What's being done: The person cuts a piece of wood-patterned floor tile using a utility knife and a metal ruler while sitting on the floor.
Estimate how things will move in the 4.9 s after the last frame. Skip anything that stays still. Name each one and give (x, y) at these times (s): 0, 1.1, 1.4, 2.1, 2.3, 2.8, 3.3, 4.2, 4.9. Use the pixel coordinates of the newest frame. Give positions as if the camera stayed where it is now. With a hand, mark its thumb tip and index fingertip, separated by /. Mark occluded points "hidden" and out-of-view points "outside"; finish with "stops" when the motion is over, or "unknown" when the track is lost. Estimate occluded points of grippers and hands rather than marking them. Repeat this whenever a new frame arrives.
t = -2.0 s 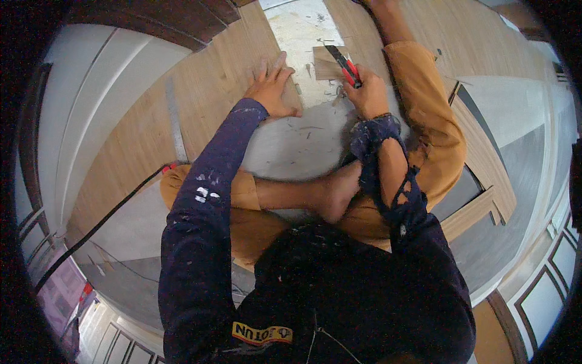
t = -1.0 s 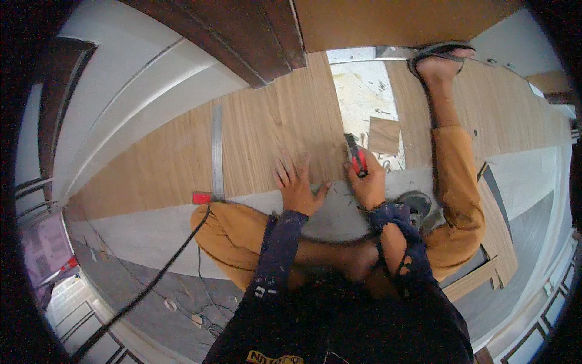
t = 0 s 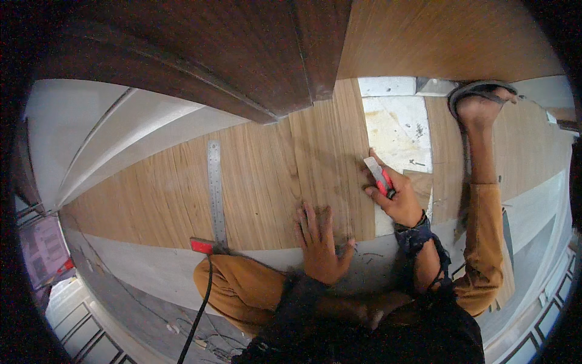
red utility knife: (381, 178) (368, 178) (378, 166) (368, 183) (378, 216) (373, 216) (379, 218) (380, 223) (385, 219)
left hand: (351, 237)/(328, 208) (327, 147)/(306, 120) (325, 148)/(308, 118) (317, 137)/(302, 109) (307, 130)/(295, 104) (310, 133)/(303, 111) (308, 205)/(299, 152) (304, 199)/(299, 134) (305, 189)/(305, 124)
right hand: (370, 190)/(372, 157) (372, 191)/(370, 156) (373, 180)/(376, 157) (368, 197)/(369, 173) (374, 231)/(386, 198) (372, 228)/(376, 204) (377, 230)/(379, 209) (377, 234)/(378, 207) (377, 234)/(382, 210)

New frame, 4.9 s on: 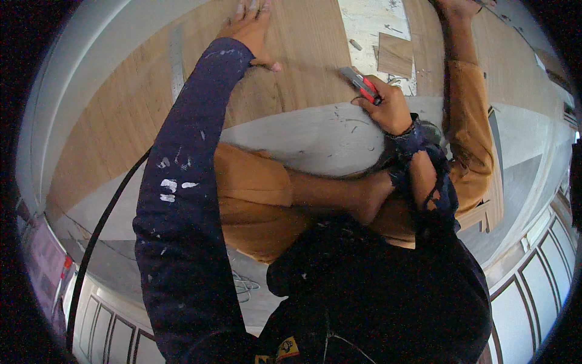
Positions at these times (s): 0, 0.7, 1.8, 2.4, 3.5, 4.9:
red utility knife: (363, 86) (352, 89) (352, 91) (355, 95) (364, 100) (350, 76)
right hand: (356, 102)/(358, 76) (354, 105)/(352, 77) (352, 104)/(354, 81) (355, 105)/(353, 79) (360, 110)/(359, 90) (353, 92)/(352, 68)

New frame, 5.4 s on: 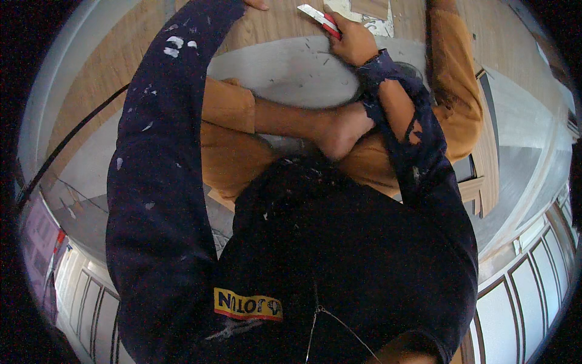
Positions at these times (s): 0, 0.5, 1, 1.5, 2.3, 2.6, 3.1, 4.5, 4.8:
red utility knife: (323, 21) (325, 20) (330, 15) (330, 17) (324, 23) (326, 28) (324, 30) (314, 8) (308, 4)
left hand: (262, 20)/outside (256, 40)/outside (259, 42)/outside (296, 40)/outside (293, 47)/outside (296, 53)/(265, 6) (297, 55)/(264, 8) (279, 53)/(250, 9) (273, 46)/(247, 1)
right hand: (330, 33)/(327, 11) (329, 32)/(326, 10) (327, 33)/(331, 12) (326, 34)/(331, 12) (324, 34)/(326, 11) (327, 35)/(327, 15) (329, 40)/(327, 18) (318, 17)/(316, 4) (315, 21)/(313, 6)

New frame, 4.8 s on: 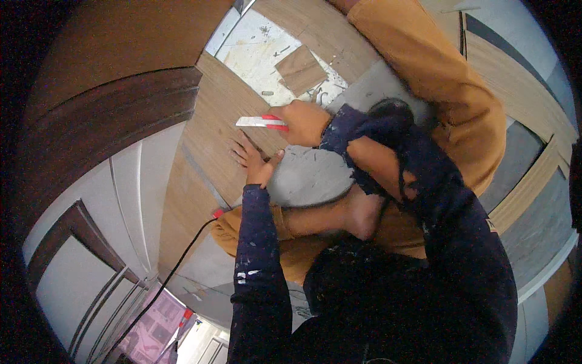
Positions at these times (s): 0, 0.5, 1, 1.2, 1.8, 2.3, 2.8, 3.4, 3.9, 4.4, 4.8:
red utility knife: (265, 122) (279, 110) (296, 108) (298, 109) (304, 107) (304, 107) (304, 107) (298, 109) (301, 103) (302, 123) (336, 83)
notched wood-patterned floor tile: (232, 109) (232, 109) (232, 109) (232, 109) (232, 109) (232, 109) (232, 109) (232, 109) (232, 114) (255, 122) (263, 122)
left hand: (283, 154)/(237, 134) (294, 156)/(244, 136) (293, 156)/(248, 133) (292, 154)/(251, 133) (293, 154)/(262, 134) (293, 155)/(260, 132) (295, 156)/(262, 132) (293, 155)/(262, 132) (277, 146)/(247, 136) (240, 142)/(240, 139) (225, 142)/(231, 136)
right hand: (281, 131)/(271, 119) (286, 120)/(284, 108) (291, 118)/(293, 104) (292, 118)/(295, 107) (299, 118)/(301, 108) (299, 120)/(302, 105) (299, 121)/(302, 106) (294, 119)/(295, 105) (295, 120)/(296, 107) (296, 138)/(300, 125) (300, 96)/(315, 83)

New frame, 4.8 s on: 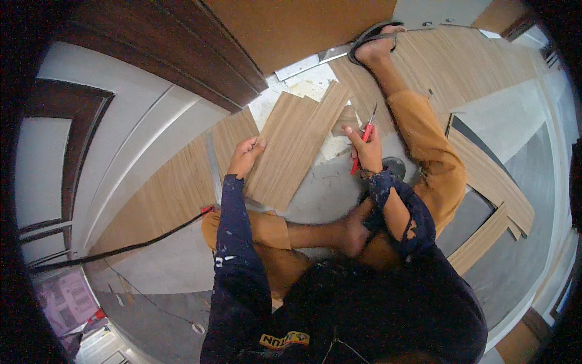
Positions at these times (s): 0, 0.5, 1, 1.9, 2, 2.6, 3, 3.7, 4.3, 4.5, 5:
red utility knife: (366, 135) (372, 145) (365, 143) (327, 170) (329, 175) (341, 183) (340, 181) (354, 181) (351, 179) stops
notched wood-patterned floor tile: (293, 146) (322, 154) (302, 136) (294, 151) (291, 152) (288, 168) (283, 172) (296, 171) (299, 170) (293, 169) (291, 168)
metal square ruler with red handle: (214, 171) (214, 171) (204, 162) (254, 140) (260, 146) (284, 138) (282, 139) (311, 138) (311, 141) (308, 141) (307, 138)
left hand: (263, 144)/(267, 143) (267, 154)/(262, 150) (207, 180)/(196, 176) (263, 146)/(262, 148) (274, 146)/(271, 146) (302, 155)/(291, 156) (303, 156)/(277, 151) (316, 146)/(292, 130) (313, 148)/(296, 133) (313, 148)/(306, 135) (310, 143)/(302, 136)
right hand: (343, 134)/(351, 131) (358, 129)/(364, 125) (354, 122)/(357, 121) (320, 153)/(319, 150) (324, 155)/(323, 153) (335, 156)/(328, 167) (321, 177)/(320, 170) (337, 169)/(344, 169) (335, 168)/(342, 169) (334, 168)/(340, 169) (331, 168)/(337, 166)

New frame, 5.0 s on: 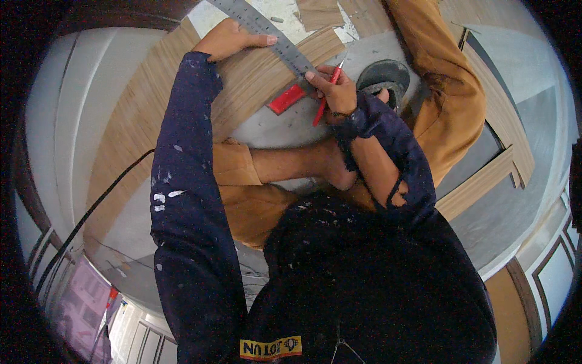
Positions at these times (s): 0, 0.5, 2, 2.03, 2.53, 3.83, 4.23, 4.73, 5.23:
red utility knife: (331, 86) (330, 81) (325, 68) (326, 67) (322, 67) (317, 64) (314, 59) (315, 67) (328, 60)
metal square ruler with red handle: (267, 35) (260, 35) (265, 34) (265, 33) (259, 31) (252, 31) (254, 32) (267, 29) (263, 32)
left hand: (272, 42)/(262, 36) (269, 44)/(262, 32) (270, 43)/(246, 42) (271, 43)/(246, 42) (271, 41)/(247, 39) (263, 38)/(239, 40) (264, 37)/(232, 43) (273, 35)/(251, 36) (278, 43)/(253, 45)
right hand: (307, 73)/(314, 71) (305, 76)/(316, 68) (302, 82)/(320, 74) (302, 81)/(321, 76) (300, 78)/(310, 68) (294, 75)/(302, 64) (295, 73)/(309, 62) (295, 79)/(318, 64) (319, 73)/(333, 57)

